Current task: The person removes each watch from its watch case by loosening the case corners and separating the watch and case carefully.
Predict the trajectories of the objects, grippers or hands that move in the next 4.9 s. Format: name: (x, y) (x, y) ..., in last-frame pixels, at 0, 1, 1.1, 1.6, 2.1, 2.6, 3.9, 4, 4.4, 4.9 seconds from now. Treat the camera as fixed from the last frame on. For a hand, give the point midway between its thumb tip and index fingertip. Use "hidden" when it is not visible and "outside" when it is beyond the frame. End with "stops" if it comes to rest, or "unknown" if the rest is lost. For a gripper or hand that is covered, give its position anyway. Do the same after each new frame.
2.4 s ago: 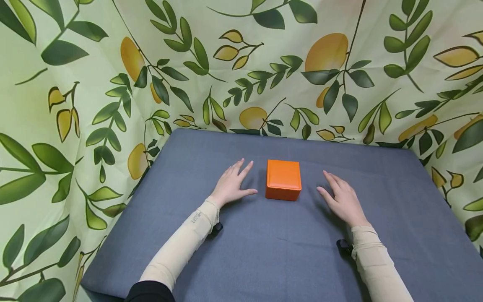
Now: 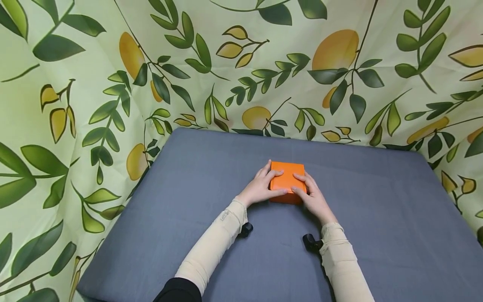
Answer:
left hand: (288, 181) (284, 188) (284, 188) (284, 188) (285, 187) (281, 181) stops
right hand: (296, 182) (294, 187) (295, 188) (295, 189) (296, 188) (299, 178) (307, 164) (307, 164) (308, 167) (301, 171)

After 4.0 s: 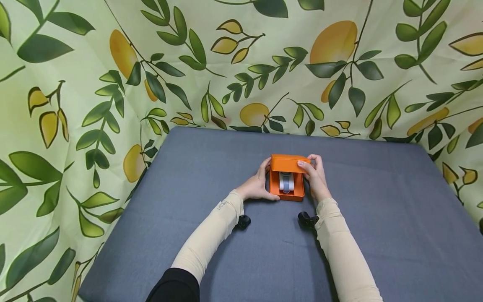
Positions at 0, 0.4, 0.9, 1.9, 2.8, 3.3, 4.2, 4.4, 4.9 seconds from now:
right hand: (307, 160) (308, 163) (301, 168) (302, 173) (300, 171) (301, 174) (295, 181) stops

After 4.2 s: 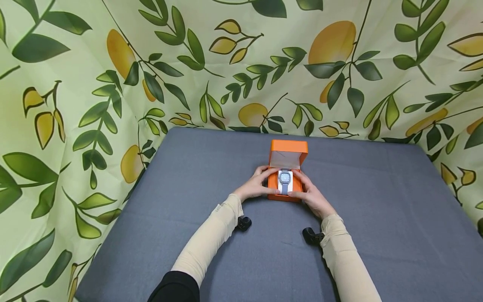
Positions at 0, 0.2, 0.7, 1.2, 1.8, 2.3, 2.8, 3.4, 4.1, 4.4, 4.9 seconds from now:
blue-grey wristwatch: (285, 179) (284, 179) (284, 180) (286, 184) (286, 185) (287, 182) (289, 182) (288, 184) (288, 185) (290, 185) (290, 187)

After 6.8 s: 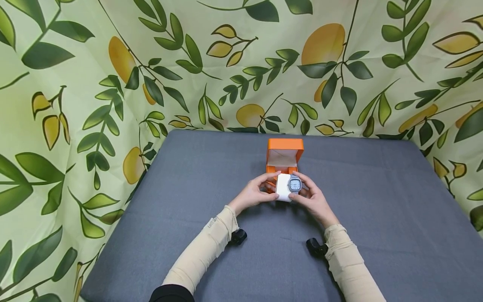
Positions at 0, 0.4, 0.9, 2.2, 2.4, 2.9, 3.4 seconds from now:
blue-grey wristwatch: (295, 185) (300, 184) (308, 186) (315, 190) (315, 190) (316, 187) (317, 183)
white watch cushion: (284, 187) (283, 185) (283, 186) (280, 186) (279, 183) (286, 176) (285, 178)
left hand: (282, 185) (281, 183) (281, 185) (278, 184) (277, 182) (283, 174) (283, 176)
right hand: (295, 185) (302, 180) (311, 182) (319, 183) (321, 181) (298, 176) (294, 177)

